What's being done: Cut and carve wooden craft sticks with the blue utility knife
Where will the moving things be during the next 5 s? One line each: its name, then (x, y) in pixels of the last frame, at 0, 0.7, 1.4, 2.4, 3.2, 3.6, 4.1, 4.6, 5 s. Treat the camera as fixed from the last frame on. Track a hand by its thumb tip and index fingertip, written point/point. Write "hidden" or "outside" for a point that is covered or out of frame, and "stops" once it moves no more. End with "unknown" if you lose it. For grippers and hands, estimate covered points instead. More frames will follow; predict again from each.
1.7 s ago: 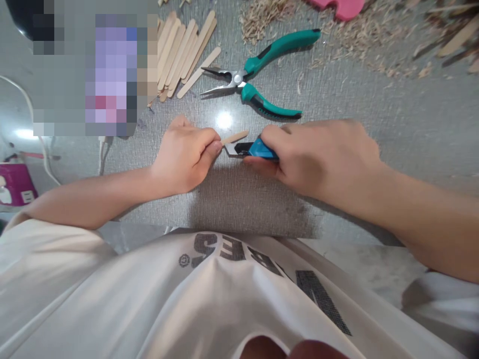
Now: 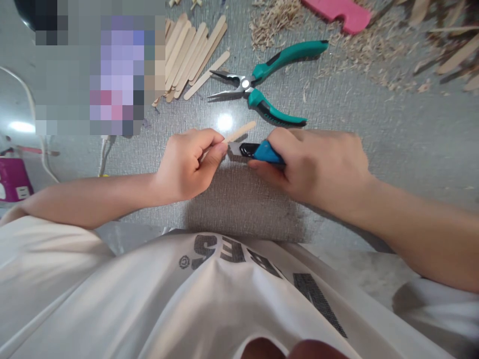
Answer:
blue utility knife: (266, 153) (269, 153) (270, 153) (267, 145) (268, 149) (267, 149) (283, 141) (270, 149) (270, 147)
wooden craft stick: (233, 137) (234, 140) (236, 136) (231, 128) (233, 127) (232, 128) (232, 128) (231, 126) (234, 131)
left hand: (227, 144)/(216, 163) (226, 145)/(215, 165) (228, 143)/(218, 162) (225, 144)/(216, 160) (227, 144)/(220, 160) (228, 147)/(216, 162) (241, 148)/(225, 150) (240, 148)/(219, 146) (242, 152)/(218, 152)
right hand: (252, 159)/(262, 152) (255, 160)/(263, 151) (255, 158)/(262, 152) (248, 152)/(269, 146) (250, 155)/(266, 150) (248, 155)/(265, 152) (253, 144)/(271, 132) (248, 155)/(267, 149) (247, 154)/(266, 150)

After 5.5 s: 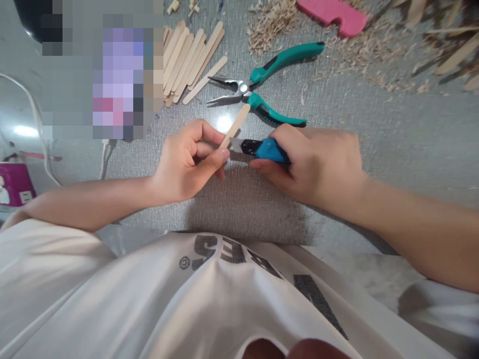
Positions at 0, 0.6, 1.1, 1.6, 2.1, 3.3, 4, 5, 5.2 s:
blue utility knife: (268, 150) (276, 143) (279, 138) (269, 153) (267, 154) (261, 156) (262, 155) (253, 153) (253, 153)
wooden craft stick: (232, 131) (231, 131) (232, 140) (231, 136) (231, 146) (232, 146) (232, 147) (228, 140) (228, 140)
left hand: (242, 151)/(221, 152) (240, 149)/(218, 150) (236, 155)/(219, 152) (230, 150)/(213, 156) (222, 151)/(219, 156) (223, 153)/(215, 158) (223, 156)/(216, 159) (219, 152)/(216, 154) (219, 151)/(215, 155)
right hand: (247, 156)/(265, 151) (250, 149)/(272, 138) (252, 148)/(271, 138) (252, 159)/(267, 153) (255, 161)/(271, 156) (246, 161)/(267, 161) (248, 162)/(270, 163) (244, 158)/(264, 155) (245, 160)/(265, 154)

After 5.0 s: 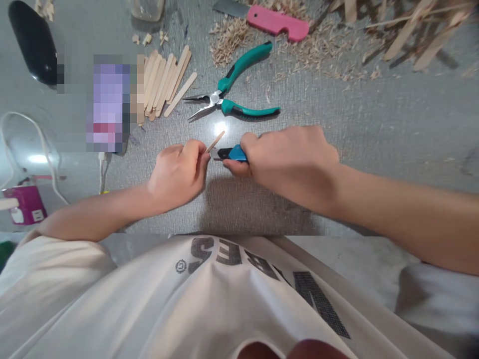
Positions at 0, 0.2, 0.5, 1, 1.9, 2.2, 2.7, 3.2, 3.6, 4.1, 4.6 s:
blue utility knife: (238, 154) (238, 153) (239, 155) (244, 156) (251, 153) (250, 154) (248, 156) (246, 158) (240, 159) (238, 157) (249, 158)
wooden craft stick: (212, 145) (212, 144) (212, 145) (213, 144) (211, 144) (214, 148) (216, 153) (217, 153) (215, 151) stops
left hand: (204, 156)/(203, 158) (204, 155)/(202, 159) (205, 155)/(203, 159) (207, 153)/(200, 166) (205, 153)/(200, 164) (207, 157)/(201, 168) (207, 161)/(201, 170) (208, 162)/(204, 170) (206, 162)/(203, 168) (205, 160)/(200, 168) (205, 157)/(200, 166)
right hand: (228, 159)/(250, 154) (230, 161)/(251, 153) (230, 160)/(254, 152) (230, 160)/(256, 156) (234, 159)/(253, 149) (238, 162)/(253, 153) (235, 163)/(260, 155) (234, 165)/(259, 159) (236, 164)/(255, 158) (230, 164)/(251, 156) (235, 166)/(259, 156)

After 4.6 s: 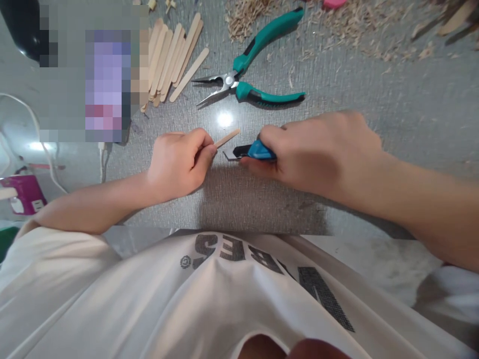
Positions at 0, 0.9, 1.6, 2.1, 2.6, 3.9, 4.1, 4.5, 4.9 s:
blue utility knife: (259, 151) (256, 150) (256, 150) (257, 148) (257, 149) (245, 149) (244, 148) (257, 135) (274, 134)
wooden craft stick: (222, 142) (225, 143) (225, 144) (225, 144) (225, 145) (220, 137) (219, 136) (221, 127) (223, 145)
left hand: (213, 149)/(206, 158) (217, 150)/(208, 159) (216, 150)/(208, 159) (216, 150)/(207, 160) (216, 151)/(207, 159) (214, 151)/(206, 158) (211, 151)/(205, 157) (210, 142)/(205, 148) (216, 148)/(211, 156)
right hand: (244, 159)/(269, 148) (244, 157)/(264, 149) (241, 157)/(265, 151) (240, 156)/(264, 151) (239, 157)/(267, 149) (233, 159)/(258, 151) (232, 159)/(257, 149) (230, 147)/(256, 131) (246, 140)/(260, 138)

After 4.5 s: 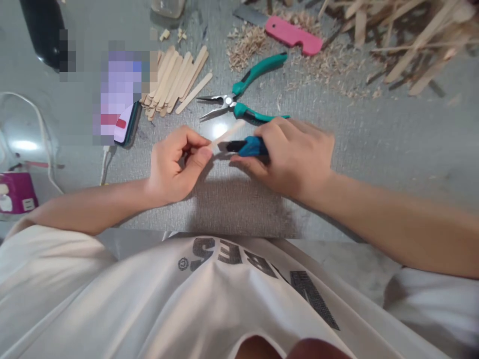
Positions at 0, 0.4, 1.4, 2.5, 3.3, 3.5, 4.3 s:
blue utility knife: (251, 147) (266, 147) (264, 154) (276, 174) (272, 175) (265, 162) (243, 153)
wooden craft stick: (222, 138) (223, 153) (222, 145) (225, 148) (226, 155) (226, 158) (229, 157)
left hand: (212, 150)/(207, 155) (216, 156)/(212, 162) (213, 141)/(206, 158) (214, 145)/(211, 160) (214, 149)/(208, 162) (214, 152)/(212, 160) (218, 150)/(217, 159)
right hand: (227, 156)/(251, 144) (242, 151)/(254, 150) (239, 160)/(265, 154) (233, 146)/(269, 185) (232, 152)/(264, 176) (242, 166)/(263, 179) (238, 160)/(247, 167)

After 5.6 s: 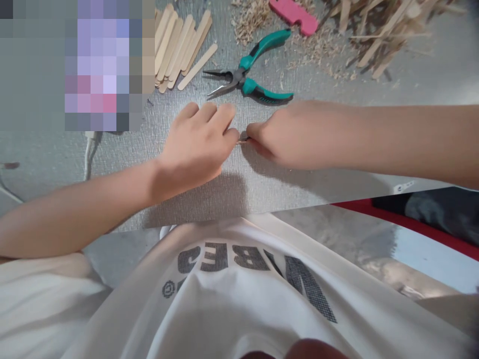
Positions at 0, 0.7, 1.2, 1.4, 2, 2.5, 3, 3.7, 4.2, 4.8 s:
blue utility knife: (246, 137) (244, 136) (243, 134) (250, 118) (263, 130) (252, 139) (247, 136) (231, 132) (228, 130) (231, 127)
wooden craft stick: (240, 143) (238, 143) (236, 138) (237, 110) (238, 122) (233, 133) (226, 128) (218, 125) (217, 125) (219, 120)
left hand: (220, 137)/(221, 148) (213, 141)/(223, 150) (223, 133)/(228, 134) (222, 117)/(222, 117) (218, 128)/(218, 128) (217, 136)/(215, 147) (214, 142)/(207, 153) (215, 135)/(200, 150) (212, 136)/(199, 152) (214, 131)/(197, 149)
right hand: (262, 147)/(273, 145) (270, 145)/(270, 155) (257, 139)/(258, 143) (248, 119)/(256, 116) (233, 144)/(241, 107) (232, 141)/(232, 118) (229, 139)/(228, 110) (218, 139)/(226, 113) (219, 138)/(222, 115) (221, 133)/(228, 107)

